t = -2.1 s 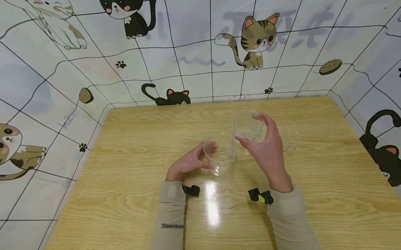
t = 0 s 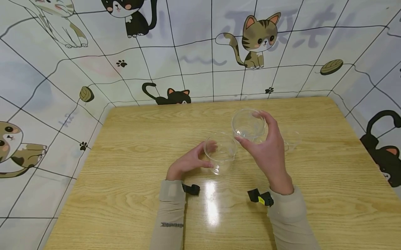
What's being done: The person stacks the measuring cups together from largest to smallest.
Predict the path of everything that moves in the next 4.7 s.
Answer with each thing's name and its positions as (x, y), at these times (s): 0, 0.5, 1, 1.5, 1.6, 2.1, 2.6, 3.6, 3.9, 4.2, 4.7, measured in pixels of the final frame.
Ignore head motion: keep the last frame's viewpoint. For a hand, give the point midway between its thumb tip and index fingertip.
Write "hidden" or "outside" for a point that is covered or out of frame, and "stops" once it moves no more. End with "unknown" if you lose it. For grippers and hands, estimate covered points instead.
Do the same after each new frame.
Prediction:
medium clear measuring cup: (247, 126) (246, 127) (243, 128) (240, 129) (240, 129) (237, 130) (235, 130) (232, 132) stops
right hand: (250, 125) (248, 126) (245, 127) (241, 128) (240, 128) (238, 129) (235, 130) (233, 131) (233, 131) stops

